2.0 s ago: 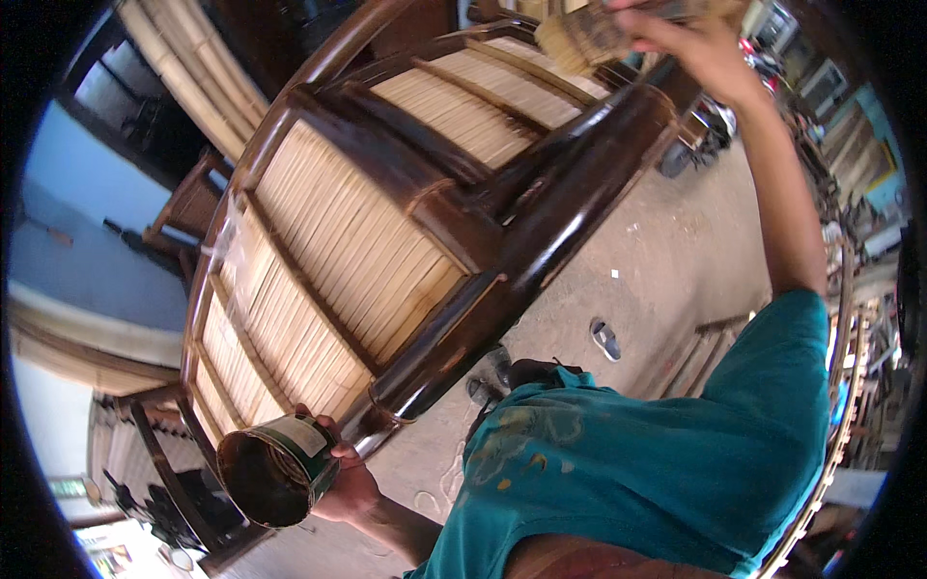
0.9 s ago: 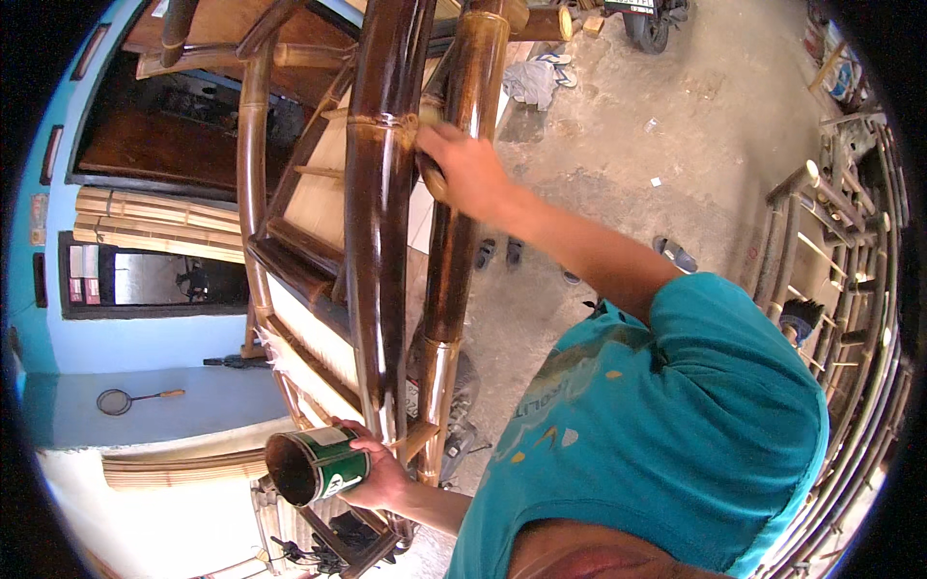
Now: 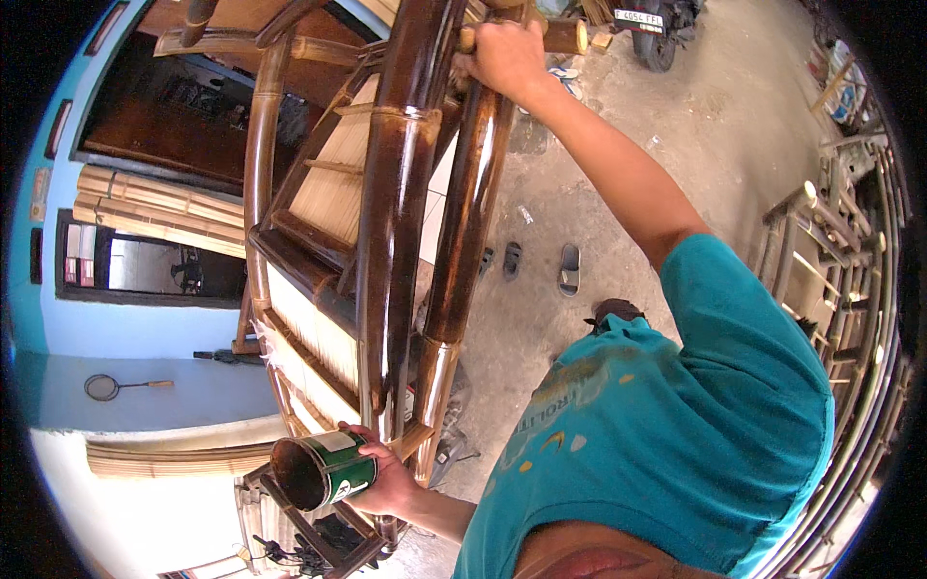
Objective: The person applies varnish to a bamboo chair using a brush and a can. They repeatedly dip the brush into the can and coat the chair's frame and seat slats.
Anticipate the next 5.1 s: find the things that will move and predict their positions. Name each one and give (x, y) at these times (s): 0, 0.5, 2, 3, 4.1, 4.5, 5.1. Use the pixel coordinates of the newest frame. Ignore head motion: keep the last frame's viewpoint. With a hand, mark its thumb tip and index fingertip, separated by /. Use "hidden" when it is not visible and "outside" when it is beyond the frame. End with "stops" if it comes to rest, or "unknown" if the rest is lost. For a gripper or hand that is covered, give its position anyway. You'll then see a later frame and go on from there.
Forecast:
green varnish can: (323, 469) (324, 467) (341, 483) outside outside outside outside
wooden-handled paintbrush: (468, 41) (470, 55) (478, 127) (418, 432) (428, 465) (432, 473) (423, 503)
left hand: (325, 479)/(322, 436) (329, 476)/(325, 436) (349, 497)/(338, 453) outside outside outside outside
right hand: (460, 60)/(480, 49) (455, 81)/(468, 70) (496, 145)/(497, 126) (434, 444)/(430, 441) (432, 465)/(428, 459) (432, 475)/(431, 467) (427, 503)/(412, 500)

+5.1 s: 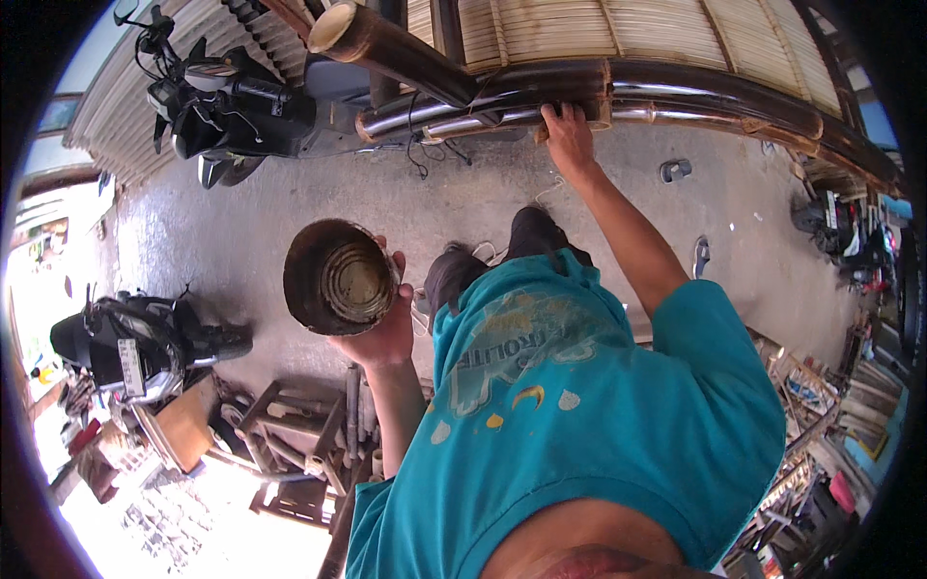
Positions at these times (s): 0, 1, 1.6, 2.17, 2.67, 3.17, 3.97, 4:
green varnish can: (342, 278) (288, 297) (310, 348) (329, 349) (339, 352) (348, 326) (358, 313) (363, 312)
wooden-handled paintbrush: (547, 127) (465, 144) (449, 131) (453, 150) (496, 128) (543, 126) (672, 144) (679, 141)
left hand: (305, 309)/(344, 242) (270, 311)/(295, 259) (300, 357)/(312, 313) (315, 361)/(325, 318) (323, 365)/(331, 318) (329, 343)/(345, 295) (341, 324)/(359, 276) (343, 322)/(362, 274)
right hand: (551, 132)/(545, 110) (467, 159)/(467, 153) (444, 126)/(448, 122) (453, 149)/(446, 143) (508, 148)/(502, 139) (549, 125)/(539, 119) (665, 154)/(665, 145) (676, 146)/(677, 138)

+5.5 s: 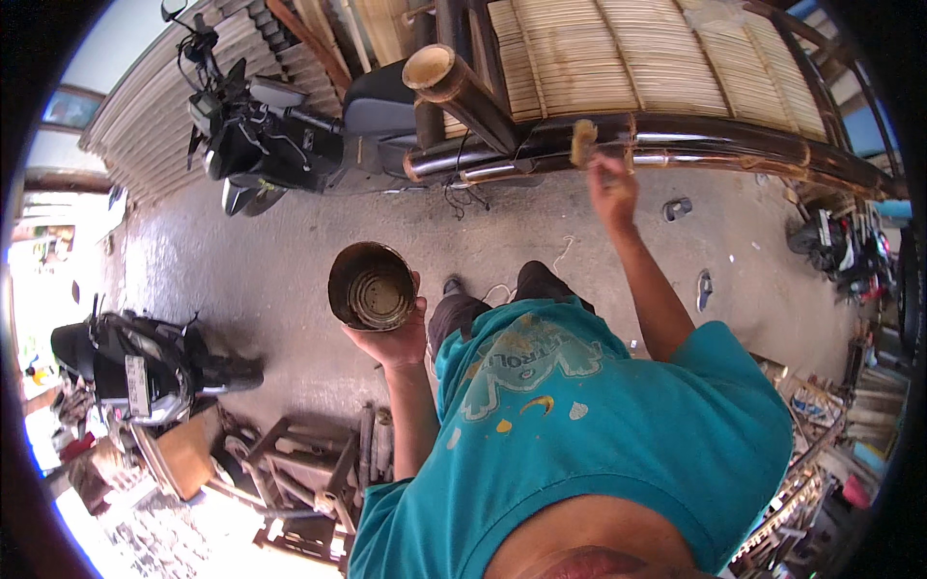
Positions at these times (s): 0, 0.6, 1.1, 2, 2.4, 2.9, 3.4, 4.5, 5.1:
green varnish can: (372, 287) (340, 246) (333, 267) (411, 262) (418, 257) (412, 251) (416, 237) (618, 115) (605, 67)
wooden-handled paintbrush: (591, 151) (652, 140) (599, 144) (427, 244) (424, 258) (439, 228) (477, 213) (721, 146) (718, 14)
left hand: (342, 310)/(372, 264) (299, 255)/(342, 221) (288, 278)/(324, 246) (364, 238)/(404, 222) (370, 238)/(405, 222) (362, 237)/(400, 223) (375, 221)/(426, 219) (591, 96)/(630, 112) (575, 53)/(614, 60)
right hand: (591, 166)/(595, 160) (654, 143)/(658, 139) (604, 153)/(609, 147) (399, 263)/(407, 248) (406, 274)/(408, 252) (420, 247)/(424, 231) (504, 202)/(502, 196) (744, 160)/(731, 147) (733, 19)/(727, 20)

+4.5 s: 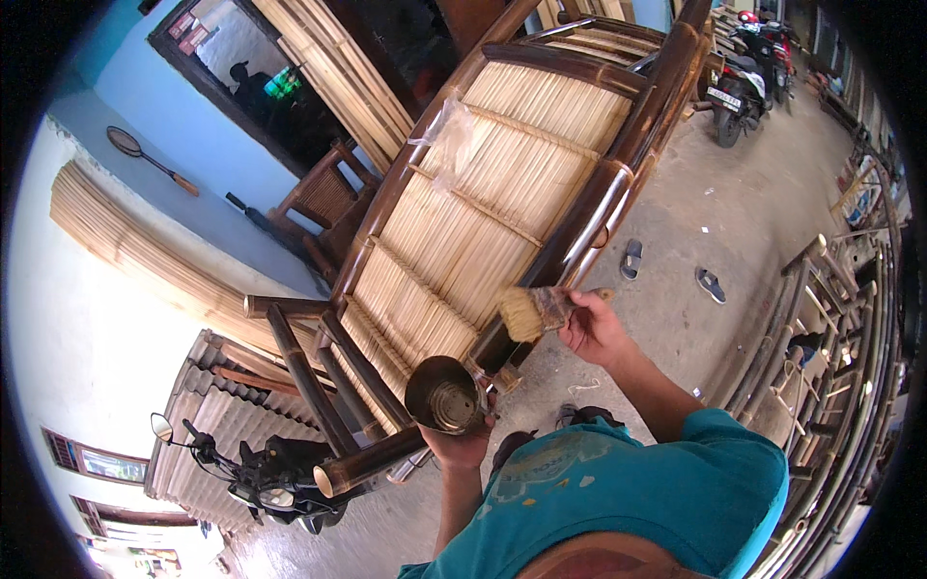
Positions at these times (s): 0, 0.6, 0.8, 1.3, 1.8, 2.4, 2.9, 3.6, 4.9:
green varnish can: (448, 395) (413, 361) (410, 365) (414, 317) (414, 360) (408, 355) (408, 365) (402, 364) (404, 404)
wooden-handled paintbrush: (545, 308) (460, 134) (457, 139) (519, 50) (468, 84) (466, 70) (425, 148) (453, 108) (401, 178)
clear plastic bag: (449, 140) (449, 140) (455, 155) (503, 226) stops
left hand: (416, 410)/(456, 377) (387, 380)/(417, 342) (387, 380)/(411, 342) (394, 336)/(417, 300) (400, 376)/(410, 339) (390, 374)/(402, 335) (392, 385)/(404, 348) (386, 381)/(397, 346) (389, 426)/(395, 387)
right hand: (575, 289)/(556, 292) (470, 120)/(470, 127) (460, 121)/(461, 127) (526, 31)/(520, 38) (471, 79)/(473, 75) (462, 76)/(466, 70) (445, 149)/(435, 153) (454, 115)/(450, 112) (412, 190)/(399, 193)

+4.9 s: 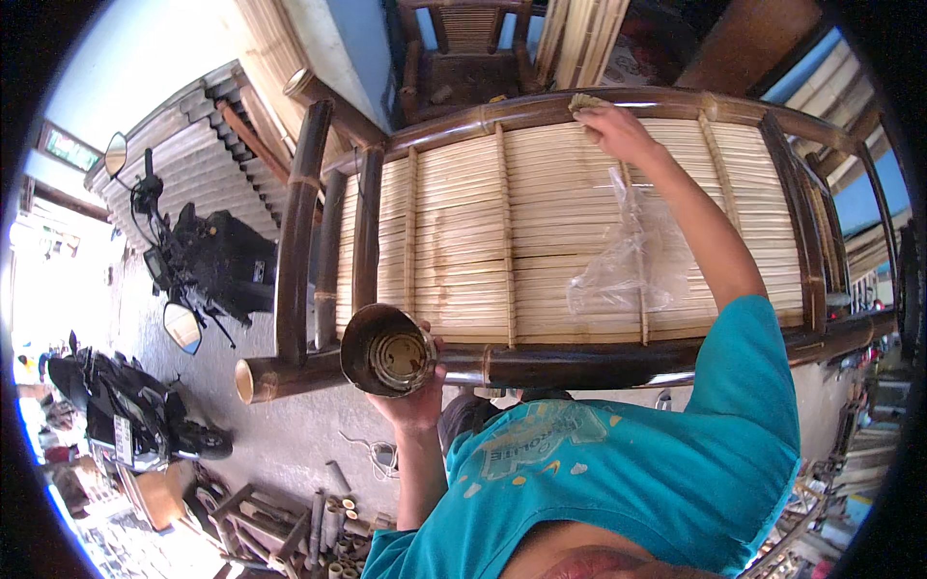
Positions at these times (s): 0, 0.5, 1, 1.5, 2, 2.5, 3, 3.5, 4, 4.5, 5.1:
green varnish can: (388, 350) (395, 370) (410, 392) (404, 390) (408, 405) (410, 413) (394, 428) (363, 428) (355, 438) (359, 454) (351, 442)
wooden-handled paintbrush: (588, 109) (507, 113) (425, 130) (405, 148) (459, 111) (483, 120) (402, 116) (394, 247) (266, 243) (260, 254) (325, 110)
left hand: (355, 363)/(393, 322) (355, 386)/(386, 347) (363, 402)/(383, 362) (360, 405)/(380, 367) (359, 413)/(378, 372) (369, 425)/(383, 387) (350, 443)/(368, 404) (341, 447)/(354, 406) (335, 468)/(346, 419) (340, 487)/(345, 438) (321, 465)/(330, 425)
right hand: (585, 129)/(572, 118) (514, 118)/(507, 116) (420, 130)/(419, 121) (397, 145)/(402, 142) (438, 108)/(443, 91) (484, 122)/(479, 118) (395, 113)/(398, 102) (391, 249)/(384, 246) (252, 243)/(257, 239) (244, 262)/(261, 246) (318, 107)/(319, 100)

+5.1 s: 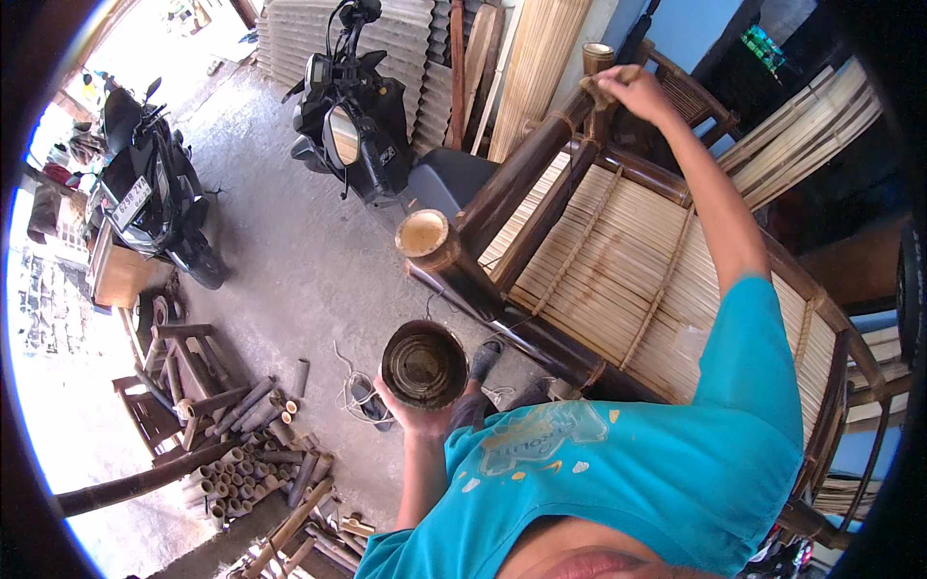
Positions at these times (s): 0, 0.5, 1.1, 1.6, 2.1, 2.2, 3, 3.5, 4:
green varnish can: (424, 365) (396, 344) (393, 434) (397, 455) (362, 436) (360, 429) (402, 410) (389, 424) (403, 420)
wooden-handled paintbrush: (601, 90) (552, 220) (476, 279) (505, 306) (545, 310) (548, 317) (585, 394) (546, 372) (516, 349)
left hand: (378, 367)/(412, 336) (353, 352)/(389, 320) (357, 451)/(393, 415) (354, 469)/(386, 435) (324, 446)/(364, 418) (323, 437)/(363, 409) (363, 401)/(418, 396) (350, 416)/(402, 411) (367, 412)/(420, 405)
right hand: (600, 83)/(599, 78) (550, 216)/(550, 214) (491, 292)/(479, 282) (514, 320)/(504, 310) (550, 322)/(549, 314) (542, 324)/(540, 314) (582, 397)/(585, 391) (549, 377)/(553, 374) (506, 352)/(513, 341)

